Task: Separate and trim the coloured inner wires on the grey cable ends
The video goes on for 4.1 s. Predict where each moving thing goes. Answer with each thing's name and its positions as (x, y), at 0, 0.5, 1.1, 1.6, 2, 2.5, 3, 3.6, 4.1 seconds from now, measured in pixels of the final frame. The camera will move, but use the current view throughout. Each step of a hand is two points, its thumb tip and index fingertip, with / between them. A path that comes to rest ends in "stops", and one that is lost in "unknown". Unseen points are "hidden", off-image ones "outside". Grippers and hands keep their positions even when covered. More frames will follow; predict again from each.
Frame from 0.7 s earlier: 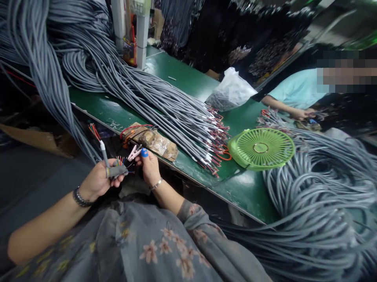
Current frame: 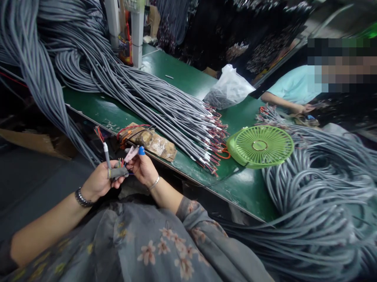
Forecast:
grey cable with coloured inner wires: (108, 159) (103, 163) (105, 161) (102, 168) (96, 164) (103, 164) (106, 172) (99, 167) (107, 164)
left hand: (129, 174)/(122, 175) (128, 172)/(120, 174) (129, 171)/(120, 174) (127, 175)/(118, 176) (121, 170)/(114, 170) (126, 170)/(117, 172) (127, 177)/(118, 181) (124, 171)/(115, 173) (131, 169)/(120, 173)
right hand: (134, 138)/(129, 154) (129, 143)/(129, 155) (131, 140)/(124, 151) (133, 141)/(128, 153) (130, 142)/(129, 155) (132, 141)/(127, 153) (116, 172)/(127, 172) (131, 143)/(129, 158) (133, 140)/(128, 152)

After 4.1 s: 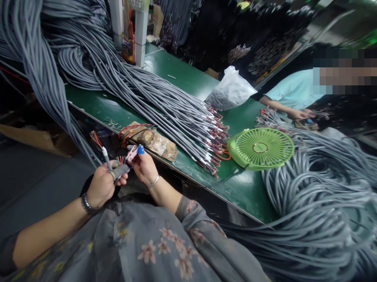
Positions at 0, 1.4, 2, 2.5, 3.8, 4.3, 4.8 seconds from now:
grey cable with coloured inner wires: (108, 162) (96, 167) (104, 161) (101, 165) hidden (128, 177) (124, 188)
left hand: (133, 167)/(121, 171) (122, 171)/(114, 173) (128, 167)/(119, 169) (126, 169)/(115, 172) unknown
right hand: (135, 138)/(129, 150) (122, 163)/(129, 170) (135, 139)/(128, 154) (138, 138)/(130, 153) (140, 140)/(132, 154) (137, 170)/(136, 169) (126, 183)/(132, 185)

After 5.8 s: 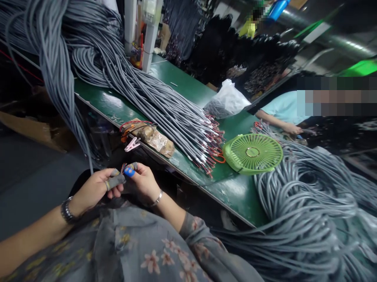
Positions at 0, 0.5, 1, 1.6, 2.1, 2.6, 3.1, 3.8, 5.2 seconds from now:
left hand: (128, 181)/(120, 186) (127, 178)/(123, 179) (120, 177)/(119, 178) (126, 176)/(120, 182) (124, 180)/(121, 183) (126, 175)/(118, 180) (128, 171)/(119, 176) (125, 174)/(117, 178) (125, 186)/(116, 189)
right hand: (119, 169)/(126, 174) (119, 169)/(128, 174) (111, 172)/(124, 172) (114, 169)/(125, 173) (113, 174)/(124, 173) (128, 166)/(130, 167) (117, 164)/(130, 172) (116, 169)/(127, 172) (112, 171)/(125, 173)

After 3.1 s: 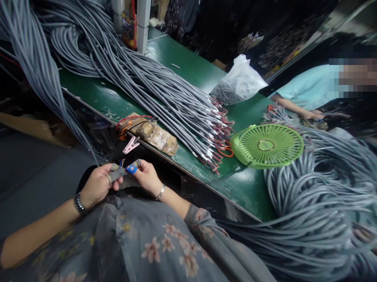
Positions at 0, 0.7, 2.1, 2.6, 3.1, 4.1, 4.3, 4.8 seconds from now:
grey cable with coloured inner wires: (118, 171) (118, 173) (119, 181) (120, 179) (117, 171) (118, 162) (118, 167) (117, 161)
left hand: (129, 172)/(120, 177) (126, 175)/(118, 179) (127, 187)/(119, 190) (127, 182)/(118, 186) (124, 177)/(116, 178) (125, 167)/(119, 167) (125, 171)/(118, 171) (126, 165)/(121, 164)
right hand: (117, 166)/(132, 171) (116, 171)/(128, 171) (113, 174)/(127, 173) (122, 174)/(131, 174) (133, 143)/(130, 158) (135, 130)/(126, 145) (132, 132)/(127, 145) (130, 131)/(124, 144)

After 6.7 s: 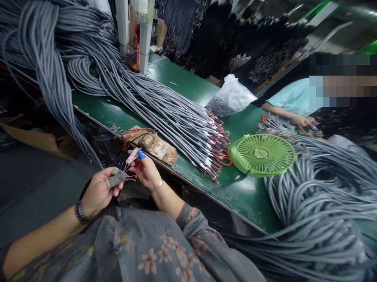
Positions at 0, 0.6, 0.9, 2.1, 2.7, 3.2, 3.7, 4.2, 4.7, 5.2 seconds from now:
left hand: (128, 178)/(119, 180) (129, 174)/(122, 177) (126, 176)/(119, 179) (125, 176)/(121, 176) (130, 187)/(125, 189) (133, 183)/(127, 185) (129, 182)/(122, 183) (125, 179)/(118, 180) (127, 184)/(121, 184) (125, 183)/(119, 183)
right hand: (135, 144)/(131, 156) (132, 145)/(129, 156) (137, 142)/(129, 156) (137, 141)/(129, 155) (114, 183)/(126, 181) (124, 177)/(131, 178) (120, 175)/(130, 177) (118, 177)/(128, 181) (116, 176)/(126, 177) (119, 173)/(128, 177)

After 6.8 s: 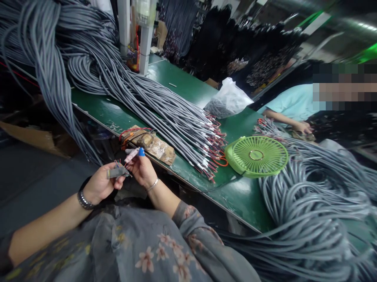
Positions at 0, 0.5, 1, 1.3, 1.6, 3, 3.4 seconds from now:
grey cable with coloured inner wires: (118, 168) (117, 170) (118, 169) (114, 171) (115, 171) (118, 182) (116, 176)
left hand: (129, 174)/(123, 173) (128, 173)/(121, 173) (128, 172)/(122, 173) (124, 174)/(118, 173) (125, 172)/(119, 171) (131, 187)/(123, 186) (127, 180)/(119, 179)
right hand: (139, 140)/(126, 153) (134, 142)/(129, 156) (138, 141)/(130, 154) (132, 143)/(130, 154) (136, 145)/(132, 157) (116, 177)/(125, 177) (121, 176)/(128, 176)

